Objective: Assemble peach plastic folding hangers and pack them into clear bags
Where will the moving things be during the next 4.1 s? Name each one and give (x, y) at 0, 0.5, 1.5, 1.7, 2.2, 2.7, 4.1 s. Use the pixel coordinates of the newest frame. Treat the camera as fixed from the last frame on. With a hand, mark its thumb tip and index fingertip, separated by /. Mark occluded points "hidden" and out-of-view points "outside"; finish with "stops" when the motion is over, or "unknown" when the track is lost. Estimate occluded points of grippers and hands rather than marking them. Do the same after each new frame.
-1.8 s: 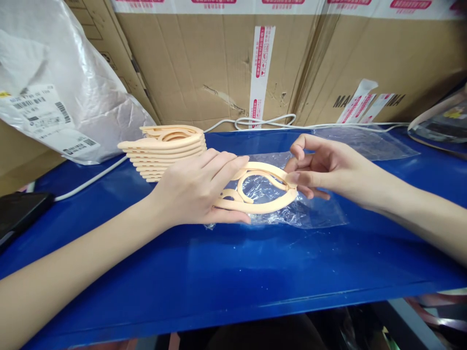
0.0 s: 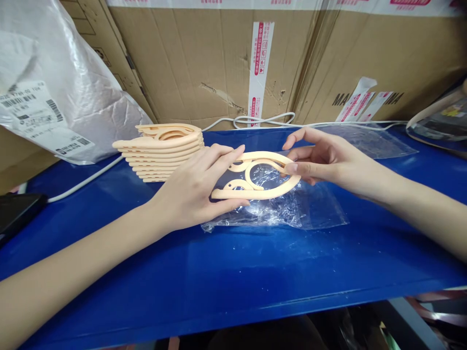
peach folding hanger: (257, 176) (275, 177) (280, 171) (282, 171) (253, 170) (243, 171) (247, 170)
clear plastic bag: (274, 198) (274, 198) (265, 193) (266, 194) (264, 194) (264, 194) (273, 194)
left hand: (247, 202)/(247, 150) (261, 213)/(257, 145) (259, 221)/(261, 179) (259, 222)/(266, 178) (259, 223)/(269, 189) (260, 225)/(271, 190) (236, 191)/(238, 183)
right hand: (283, 174)/(287, 153) (281, 208)/(269, 141) (287, 189)/(278, 139) (300, 184)/(285, 138) (275, 180)/(280, 152) (271, 176)/(271, 155) (294, 192)/(268, 159)

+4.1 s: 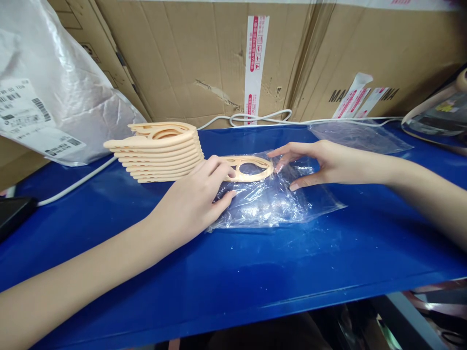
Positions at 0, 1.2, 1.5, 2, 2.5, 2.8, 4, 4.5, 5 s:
peach folding hanger: (155, 134) (161, 135) (164, 134) (227, 201) (229, 203) (232, 204) (257, 185) (255, 188) (256, 189)
left hand: (232, 191)/(234, 181) (184, 141)/(167, 123) (181, 141)/(166, 125) (252, 193)/(232, 166) (220, 218)/(216, 200) (215, 219)/(224, 197) (242, 205)/(245, 170) (238, 201)/(251, 171) (239, 203)/(255, 167)
right hand: (291, 190)/(265, 156) (299, 158)/(284, 144) (299, 155)/(285, 142) (271, 192)/(269, 178) (271, 197)/(268, 189) (272, 199)/(266, 192) (278, 183)/(261, 165) (276, 187)/(262, 169) (280, 188)/(257, 168)

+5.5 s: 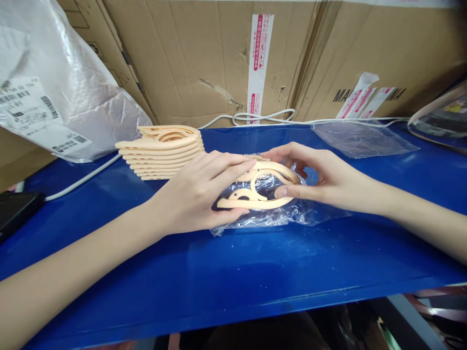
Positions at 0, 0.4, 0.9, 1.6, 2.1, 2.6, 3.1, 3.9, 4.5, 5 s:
peach folding hanger: (259, 186) (286, 168) (339, 156) (317, 168) (319, 178) (285, 185) (280, 197) (268, 201) (259, 202) (251, 203)
left hand: (245, 204)/(260, 167) (260, 220)/(262, 147) (252, 226)/(246, 165) (251, 228)/(248, 171) (250, 230)/(248, 173) (251, 231)/(248, 171) (252, 231)/(248, 175) (252, 225)/(253, 181) (244, 233)/(249, 176) (245, 225)/(249, 175)
right hand: (278, 198)/(260, 161) (287, 192)/(271, 140) (337, 173)/(319, 142) (325, 184)/(292, 145) (333, 184)/(292, 156) (297, 205)/(265, 158) (309, 211)/(271, 160) (302, 203)/(268, 164) (295, 204)/(268, 166) (288, 213)/(261, 176)

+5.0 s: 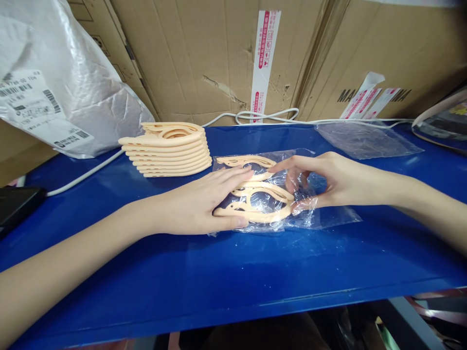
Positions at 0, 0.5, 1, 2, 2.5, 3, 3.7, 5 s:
peach folding hanger: (165, 133) (165, 133) (165, 133) (165, 133) (165, 133) (165, 133) (168, 131) (265, 175)
left hand: (250, 224)/(253, 174) (250, 221)/(252, 166) (237, 220)/(249, 168) (237, 220)/(251, 175) (243, 197)/(253, 144) (166, 146)/(164, 104) (162, 144)/(159, 117) (255, 202)/(257, 144)
right hand: (294, 213)/(267, 175) (293, 208)/(266, 172) (295, 202)/(267, 166) (333, 211)/(287, 154) (343, 220)/(291, 151) (316, 147)/(306, 113) (311, 150)/(299, 122) (293, 172)/(278, 149)

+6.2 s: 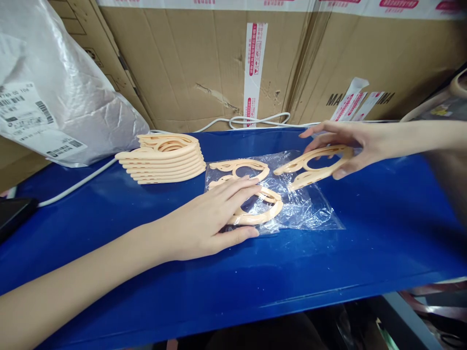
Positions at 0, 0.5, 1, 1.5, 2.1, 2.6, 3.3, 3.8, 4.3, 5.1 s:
peach folding hanger: (239, 171) (239, 171) (239, 171) (244, 179) (246, 182) (247, 181) (248, 181) (249, 182) (248, 176) (248, 176)
peach folding hanger: (315, 166) (285, 169) (267, 173) (264, 185) (254, 188) (255, 187) (256, 188) (256, 187) (255, 187) (251, 175)
clear plastic bag: (270, 196) (268, 196) (267, 196) (283, 208) (282, 207) (284, 206) (285, 208) (285, 208) (285, 208) (281, 195)
left hand: (258, 232)/(264, 189) (240, 192)/(242, 188) (228, 188)/(235, 183) (217, 181)/(229, 172) (215, 178)/(226, 176) (226, 181)/(229, 179) (222, 180)/(229, 174) (228, 179)/(230, 173) (228, 220)/(209, 228) (206, 166)/(200, 163)
right hand: (307, 158)/(305, 142) (296, 181)/(280, 141) (277, 189)/(267, 146) (300, 188)/(273, 150) (282, 189)/(264, 155) (282, 189)/(265, 155) (281, 191)/(265, 156) (280, 188)/(266, 156) (281, 185)/(267, 155) (279, 175)/(271, 155)

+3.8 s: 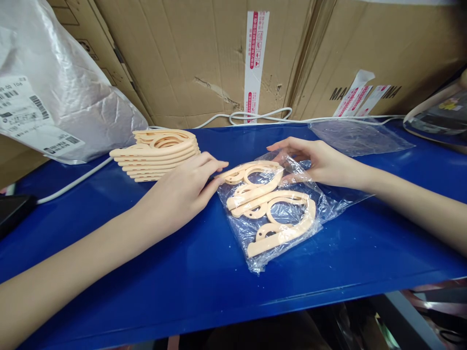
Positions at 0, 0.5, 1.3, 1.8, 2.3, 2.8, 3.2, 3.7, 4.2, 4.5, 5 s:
peach folding hanger: (255, 184) (254, 184) (250, 171) stops
peach folding hanger: (156, 142) (156, 142) (156, 142) (156, 142) (159, 141) (168, 134) (259, 180) (261, 182) (262, 182) (261, 183) (272, 187)
clear plastic bag: (285, 205) (285, 205) (281, 192) stops
left hand: (226, 175)/(229, 169) (226, 218)/(206, 226) (202, 162)/(196, 159) (146, 156)/(146, 111) (147, 157)/(148, 128) (170, 144)/(162, 113) (246, 197)/(246, 151) (254, 212)/(252, 149) (249, 209)/(253, 152) (247, 206)/(251, 155) (259, 214)/(261, 151)
right hand: (280, 185)/(266, 152) (281, 181)/(267, 151) (280, 171)/(271, 150) (293, 161)/(279, 142) (298, 153)/(284, 136) (311, 138)/(297, 120) (286, 168)/(272, 148) (287, 167)/(271, 147) (286, 169)/(271, 151) (286, 170)/(272, 153) (279, 217)/(256, 155)

